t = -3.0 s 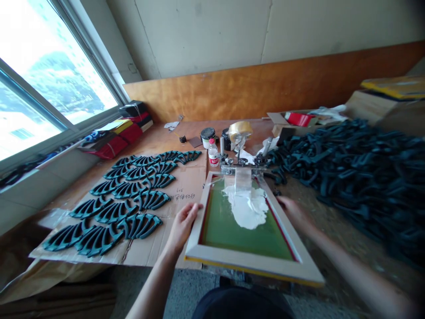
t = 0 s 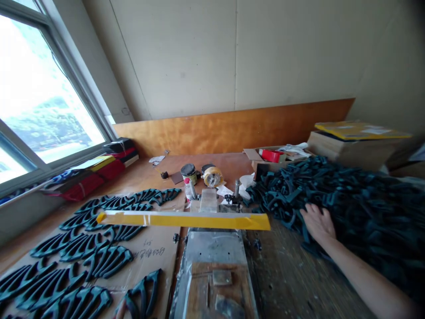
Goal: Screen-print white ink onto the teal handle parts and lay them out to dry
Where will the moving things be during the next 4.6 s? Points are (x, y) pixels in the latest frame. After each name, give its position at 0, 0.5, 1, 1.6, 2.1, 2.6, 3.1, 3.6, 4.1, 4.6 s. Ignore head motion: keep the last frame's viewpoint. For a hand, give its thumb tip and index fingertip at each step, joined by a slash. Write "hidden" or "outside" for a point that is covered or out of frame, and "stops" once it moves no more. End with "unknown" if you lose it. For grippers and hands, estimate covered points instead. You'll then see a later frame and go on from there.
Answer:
yellow-edged printing screen frame: (196, 218) (196, 218) (202, 299) (201, 305) (200, 309) (194, 241) (190, 214) (190, 214) (201, 214) (195, 316)
small squeegee: (209, 200) (209, 200) (209, 200) (210, 314) (216, 292) (211, 198) stops
teal handle part: hidden (214, 302) hidden hidden hidden (197, 318) outside outside outside outside
right hand: (309, 218)/(300, 214) (225, 291)/(216, 284) (246, 255)/(239, 249) (222, 306)/(219, 316) (216, 297)/(212, 294) unknown

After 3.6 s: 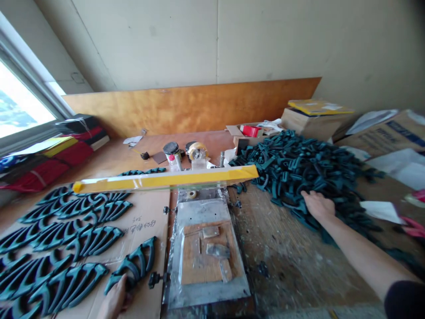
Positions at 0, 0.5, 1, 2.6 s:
yellow-edged printing screen frame: (179, 181) (193, 179) (193, 257) (196, 211)
teal handle part: (118, 282) (110, 287) (96, 295) hidden
teal handle part: hidden (204, 247) hidden (195, 253)
left hand: (126, 275)/(125, 295) (117, 194)/(135, 196) (138, 255)/(152, 249) (114, 210)/(138, 205)
right hand: (311, 197)/(303, 196) (217, 237)/(210, 235) unknown

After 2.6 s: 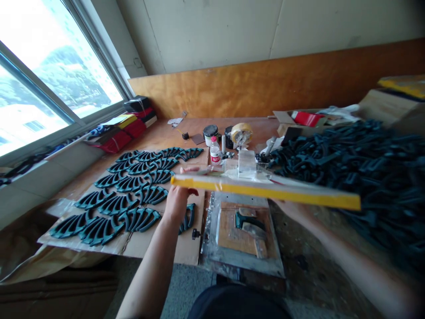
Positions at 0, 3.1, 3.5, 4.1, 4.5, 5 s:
yellow-edged printing screen frame: (252, 186) (255, 175) (255, 175) (244, 209) (238, 222) (237, 221)
small squeegee: (247, 162) (247, 162) (247, 162) (247, 162) (243, 192) (242, 213)
left hand: (184, 169)/(197, 171) (198, 167)/(193, 165) (197, 163)/(196, 161) (195, 185)/(204, 190) (206, 215)/(203, 205) (204, 215)/(204, 209)

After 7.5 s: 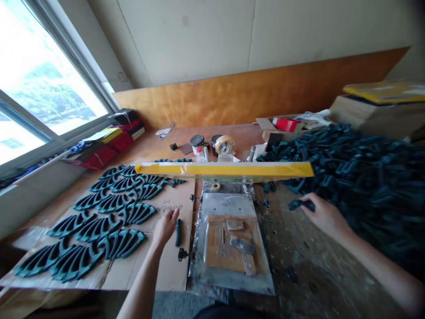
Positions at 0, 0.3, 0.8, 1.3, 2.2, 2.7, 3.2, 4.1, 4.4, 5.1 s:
yellow-edged printing screen frame: (224, 171) (224, 172) (223, 239) (225, 237) (233, 167) (212, 170) (212, 170) (233, 175) (229, 227) (228, 234)
small squeegee: (226, 159) (226, 159) (226, 159) (238, 231) hidden hidden (229, 160) (229, 160) (229, 160) (230, 242)
teal handle part: (302, 204) (233, 235) hidden hidden (237, 234) (207, 245) (194, 244) (161, 242) stops
left hand: (179, 208)/(179, 216) (163, 172)/(174, 185) (188, 236)/(188, 224) (189, 236)/(190, 226) (164, 176)/(177, 179) (207, 240)/(215, 248) unknown
right hand: (305, 208)/(301, 205) (238, 239)/(227, 234) (240, 206)/(238, 192) (240, 242)/(238, 248) (250, 213)/(255, 212) (232, 247)/(235, 245) (333, 212)/(325, 211) (234, 233)/(239, 234) unknown

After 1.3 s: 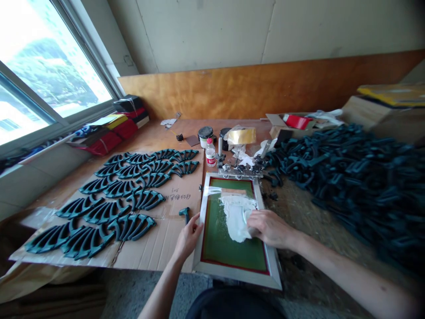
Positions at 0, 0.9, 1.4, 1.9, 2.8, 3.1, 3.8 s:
yellow-edged printing screen frame: (236, 225) (251, 158) (226, 161) (226, 161) (249, 167) (241, 216) (236, 224)
small squeegee: (250, 220) hidden hidden (244, 152) (244, 152) (244, 152) (244, 229)
teal handle part: hidden (247, 224) (218, 232) (207, 230) (180, 225) stops
left hand: (201, 223)/(200, 214) (189, 161)/(197, 166) (220, 227)/(226, 235) unknown
right hand: (253, 230)/(251, 235) (262, 204)/(266, 204) (244, 234)/(247, 233) (340, 208)/(331, 207) (246, 222)/(250, 223) unknown

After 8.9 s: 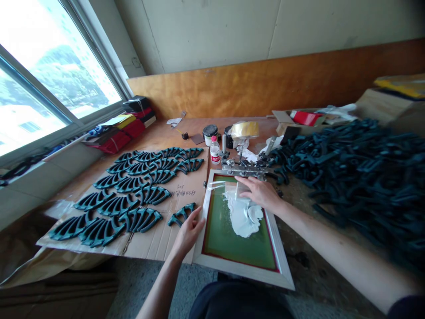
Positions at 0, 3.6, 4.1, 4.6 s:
yellow-edged printing screen frame: (240, 224) (266, 152) (266, 152) (251, 206)
small squeegee: (243, 188) hidden hidden (247, 170)
teal handle part: hidden (253, 219) (244, 220) hidden
left hand: (204, 218)/(201, 209) (171, 236)/(171, 236) (177, 201)/(179, 201) (191, 186)/(202, 189)
right hand: (243, 194)/(237, 179) (258, 222)/(259, 219) (244, 225)/(239, 213) (274, 201)/(270, 197)

